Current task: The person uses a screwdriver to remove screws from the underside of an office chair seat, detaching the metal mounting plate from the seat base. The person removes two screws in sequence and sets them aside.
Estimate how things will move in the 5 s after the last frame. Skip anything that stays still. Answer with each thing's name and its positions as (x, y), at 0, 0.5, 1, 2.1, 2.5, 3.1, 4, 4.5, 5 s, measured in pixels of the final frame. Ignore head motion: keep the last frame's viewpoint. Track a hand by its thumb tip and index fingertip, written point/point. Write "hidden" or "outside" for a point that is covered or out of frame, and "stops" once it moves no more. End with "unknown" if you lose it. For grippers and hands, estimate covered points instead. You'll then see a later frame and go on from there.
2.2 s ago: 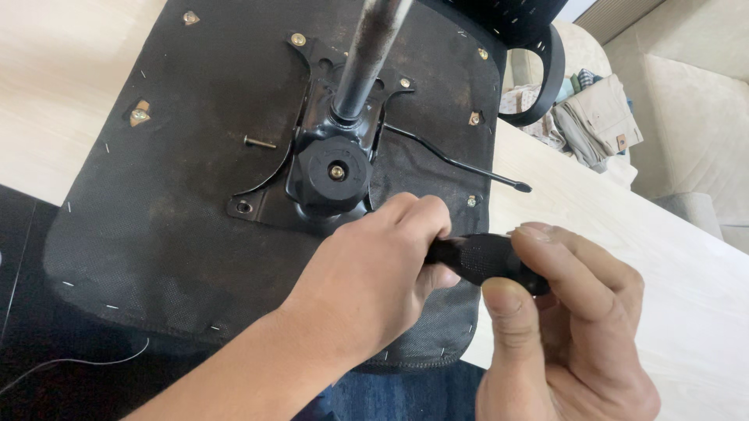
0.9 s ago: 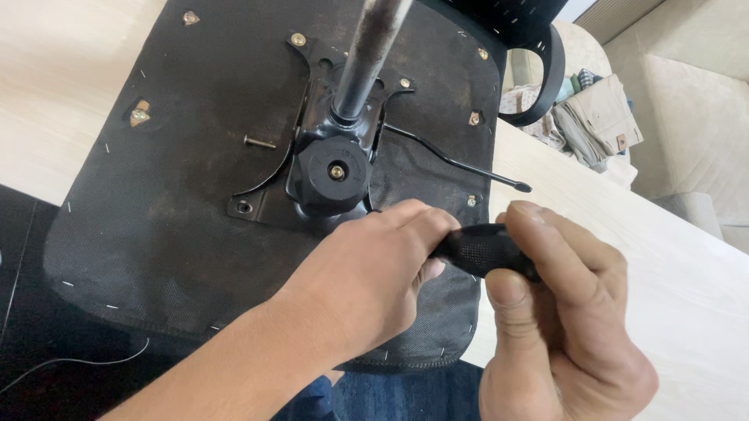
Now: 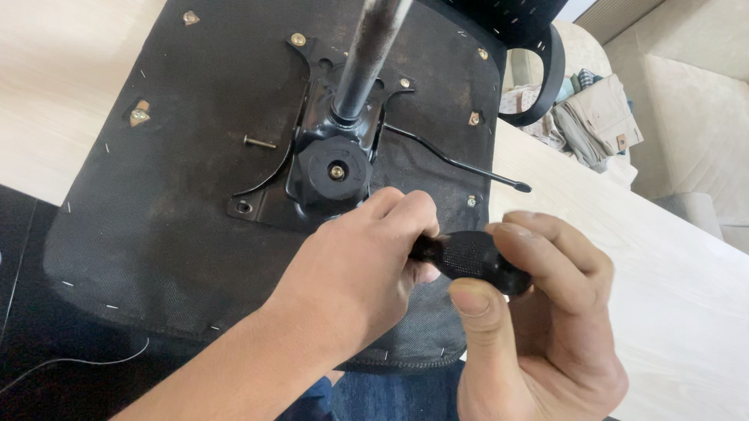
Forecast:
black-handled screwdriver: (459, 254) (463, 252) (468, 252) (459, 255) (457, 260) (467, 257) (457, 263) (472, 264) (473, 251)
left hand: (424, 263)/(417, 238) (446, 271)/(423, 240) (433, 271)/(422, 242) (439, 267)/(433, 244) (428, 276)/(415, 238) (437, 272)/(438, 237) (437, 276)/(426, 243) (448, 285)/(434, 248) (446, 271)/(426, 229)
right hand: (462, 267)/(510, 227) (459, 268)/(517, 225) (471, 262)/(532, 202) (454, 276)/(496, 218) (439, 278)/(499, 218) (475, 277)/(521, 224) (455, 285)/(499, 231) (470, 281)/(522, 231) (478, 261)/(535, 210)

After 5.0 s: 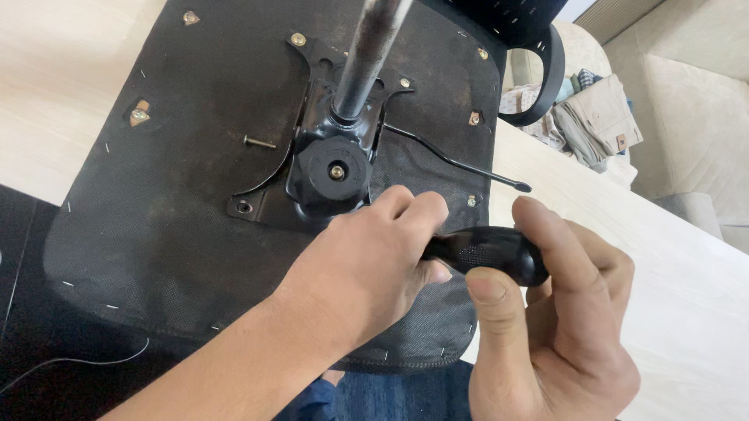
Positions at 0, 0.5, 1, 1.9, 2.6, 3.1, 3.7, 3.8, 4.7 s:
black-handled screwdriver: (470, 250) (449, 250) (464, 239) (445, 244) (451, 262) (462, 248) (471, 245) (473, 241) (464, 250)
left hand: (444, 271)/(423, 228) (423, 262)/(408, 231) (442, 265)/(418, 231) (424, 263)/(418, 238) (426, 278)/(419, 238) (440, 266)/(425, 233) (449, 264)/(442, 232) (451, 255)/(448, 228) (446, 267)/(442, 232)
right hand: (475, 260)/(532, 208) (432, 269)/(495, 208) (470, 251)/(520, 198) (456, 272)/(503, 208) (443, 274)/(498, 219) (464, 254)/(512, 206) (488, 250)/(542, 203) (502, 260)/(560, 211) (472, 259)/(511, 214)

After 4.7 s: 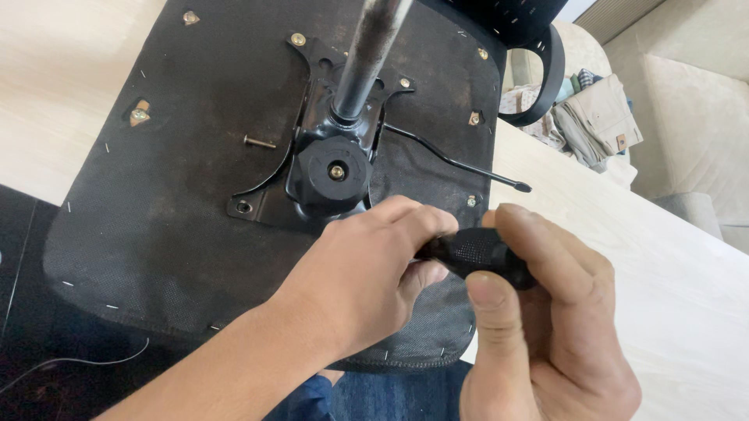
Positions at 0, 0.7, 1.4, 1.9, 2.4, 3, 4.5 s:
black-handled screwdriver: (467, 251) (463, 251) (462, 256) (458, 257) (443, 259) (456, 256) (459, 250)
left hand: (448, 268)/(444, 233) (436, 267)/(428, 245) (439, 273)/(426, 234) (434, 272)/(422, 238) (417, 270)/(416, 238) (441, 272)/(439, 239) (433, 257)/(431, 236)
right hand: (475, 261)/(514, 216) (476, 275)/(525, 229) (473, 272)/(525, 224) (465, 277)/(517, 222) (438, 277)/(482, 224) (462, 277)/(503, 226) (454, 268)/(520, 222)

